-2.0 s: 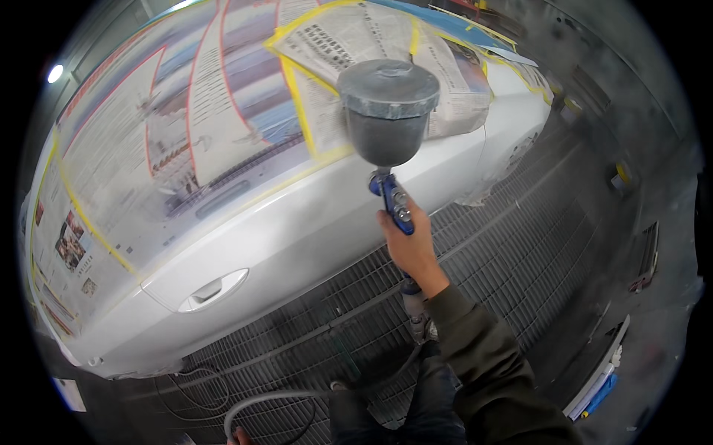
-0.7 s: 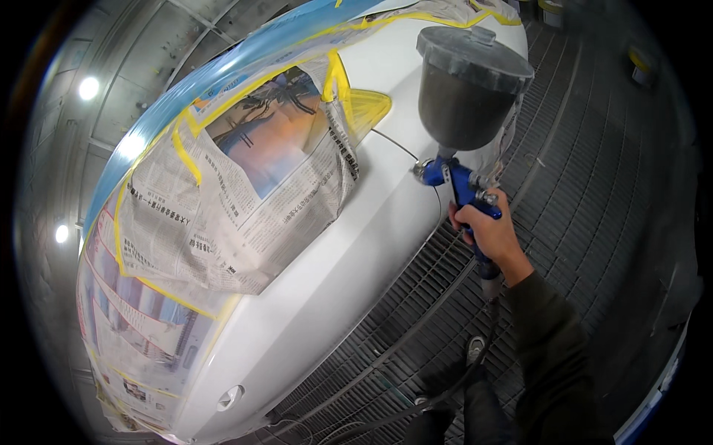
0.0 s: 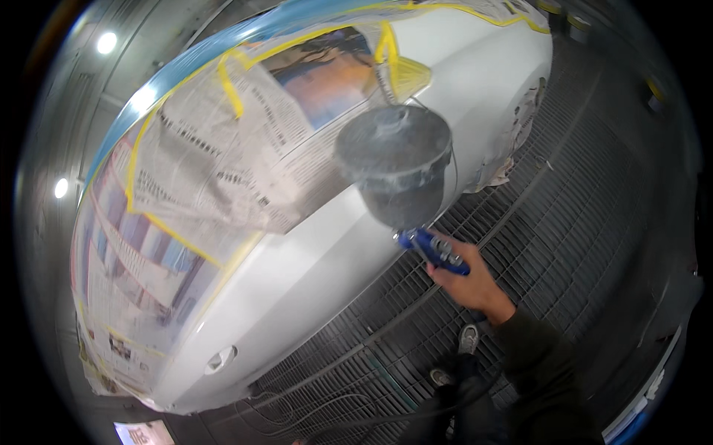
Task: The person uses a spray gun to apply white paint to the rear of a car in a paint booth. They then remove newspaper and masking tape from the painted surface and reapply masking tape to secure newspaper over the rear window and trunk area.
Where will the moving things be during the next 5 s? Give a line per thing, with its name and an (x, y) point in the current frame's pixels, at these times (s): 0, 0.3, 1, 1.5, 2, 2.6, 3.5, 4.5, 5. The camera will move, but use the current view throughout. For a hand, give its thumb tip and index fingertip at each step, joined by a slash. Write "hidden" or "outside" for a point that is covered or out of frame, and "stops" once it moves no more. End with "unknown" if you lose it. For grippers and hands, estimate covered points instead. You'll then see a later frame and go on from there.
blue spray gun with grey cup: (408, 217) (392, 269) (455, 307) (263, 337) (159, 370) (176, 403) outside hidden hidden
grey air hose: (373, 421) outside outside outside outside outside outside hidden outside
left hand: (308, 441)/(307, 436) outside outside outside outside outside outside unknown
right hand: (434, 271)/(420, 237) (394, 322)/(381, 296) (447, 304)/(436, 310) (267, 350)/(272, 339) (176, 382)/(180, 383) (184, 414)/(182, 400) outside unknown

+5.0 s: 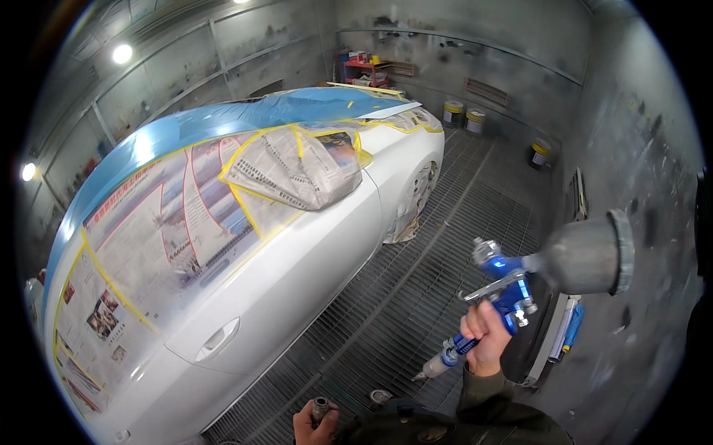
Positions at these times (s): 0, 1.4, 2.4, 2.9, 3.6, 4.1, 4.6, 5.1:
blue spray gun with grey cup: (521, 273) (293, 329) (238, 415) outside hidden hidden hidden hidden
grey air hose: (321, 409) outside stops
left hand: (338, 409)/(324, 417) outside outside outside outside outside unknown
right hand: (485, 301)/(482, 317) (320, 360)/(310, 327) (265, 425)/(270, 420) outside outside unknown

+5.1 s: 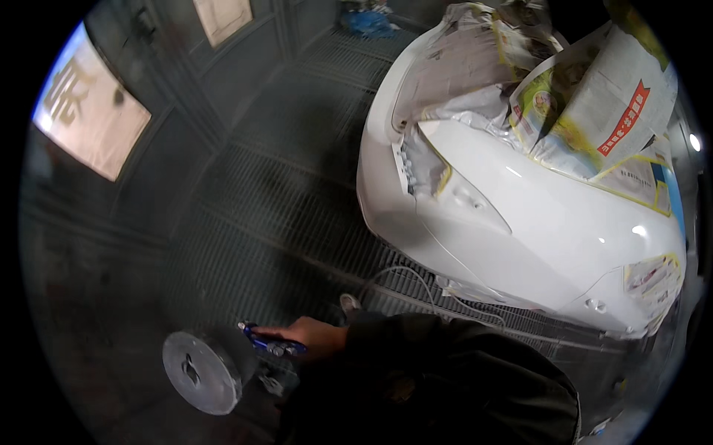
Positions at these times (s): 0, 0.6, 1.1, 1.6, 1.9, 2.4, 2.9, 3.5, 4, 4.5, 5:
blue spray gun with grey cup: (232, 356) (147, 148) (182, 59) outside outside outside outside outside outside outside outside
left hand: (283, 397)/(286, 397) (174, 236)/(175, 238) (184, 156)/(186, 156) (210, 98)/(213, 97) (228, 67)/(231, 68) (264, 43)/(265, 44) (324, 20)/(329, 22) (260, 43)/(262, 47) (285, 28)/(287, 29) (332, 1)/outside outside
right hand: (280, 356)/(254, 326) (174, 203)/(177, 169) (192, 107)/(206, 82) (230, 60)/(246, 49) (262, 47)/(277, 42) (321, 11)/(333, 10) (329, 1)/(340, 1) (265, 32)/(265, 39) (284, 23)/(288, 28) outside/(346, 1) outside

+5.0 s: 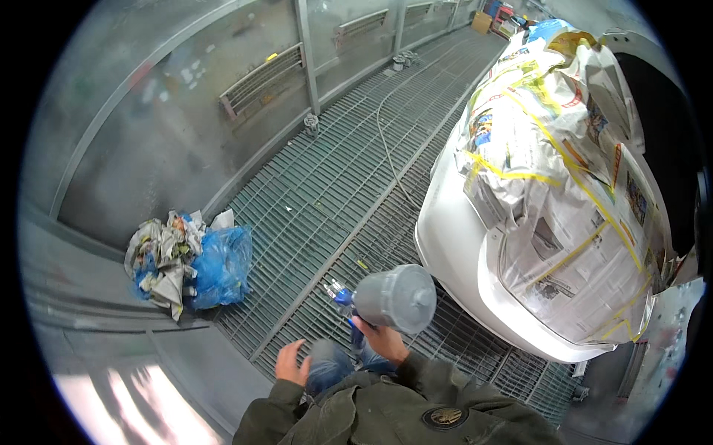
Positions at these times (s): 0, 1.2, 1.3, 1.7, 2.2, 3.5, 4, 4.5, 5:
blue spray gun with grey cup: (370, 303) (399, 124) (402, 119) (417, 135) (431, 158) (422, 156) stops
left hand: (311, 360)/(304, 343) (332, 113)/(336, 112) (340, 107)/(343, 107) (373, 118)/(375, 119) (404, 124)/(405, 124) (454, 146)/(456, 145) (460, 157)/(461, 155) stops
right hand: (357, 325)/(357, 314) (378, 157)/(379, 168) (380, 152)/(382, 160) (397, 160)/(399, 165) (418, 177)/(420, 183) (387, 176)/(390, 180) stops

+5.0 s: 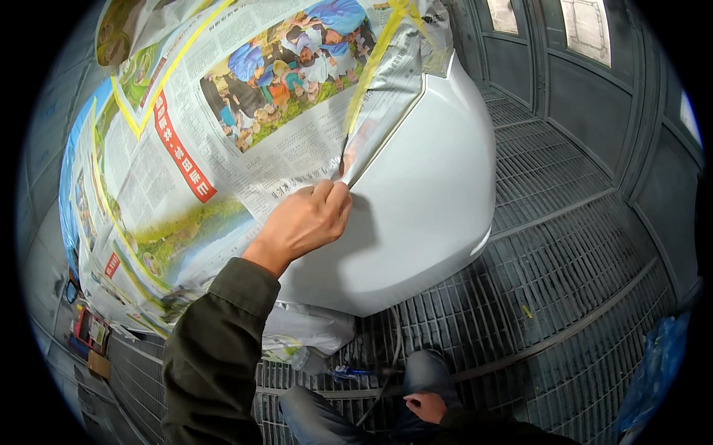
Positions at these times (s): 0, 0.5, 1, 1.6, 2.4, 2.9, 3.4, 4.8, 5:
newspaper sheet with red banner and group photo: (243, 165) (245, 164) (244, 165) (243, 166) (241, 168) (241, 169) (243, 169) (224, 186) (214, 186)
left hand: (331, 208)/(333, 200) (327, 206)/(330, 198) (331, 202)/(329, 195) (327, 207)/(332, 197) (329, 205)/(330, 195) (325, 208)/(329, 201) (291, 198)/(289, 195) (198, 210)/(182, 202) (179, 202)/(173, 196)
right hand: (407, 403)/(404, 398) (407, 403)/(404, 397) (406, 404)/(404, 398) (408, 405)/(405, 399) (407, 405)/(403, 399) (407, 404)/(404, 399) (406, 385)/(402, 377) (175, 194)/(194, 184) (149, 161)/(165, 138)

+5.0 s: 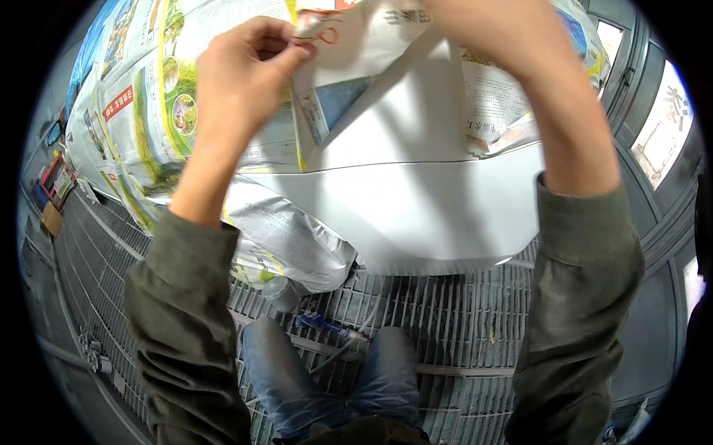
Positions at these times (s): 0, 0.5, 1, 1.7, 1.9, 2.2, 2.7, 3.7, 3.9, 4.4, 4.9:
newspaper sheet with red banner and group photo: (356, 61) (354, 53) (429, 38) (476, 53) (482, 43) (468, 37) (445, 18) (447, 32) stops
left hand: (302, 50)/(293, 39) (279, 41)/(265, 51) (444, 151)/(436, 129) (503, 102)/(494, 120) (516, 76)/(509, 94) (398, 56)/(385, 60) (211, 158)/(212, 157) unknown
right hand: outside (568, 204)/(566, 189) (495, 301)/(495, 293) (502, 166)/(519, 158) (507, 118)/(521, 116) (473, 123)/(502, 118) (529, 125)/(538, 126) (616, 259)/(612, 248) (637, 290)/(634, 281) (663, 316)/(656, 309) (639, 329)/(635, 323)

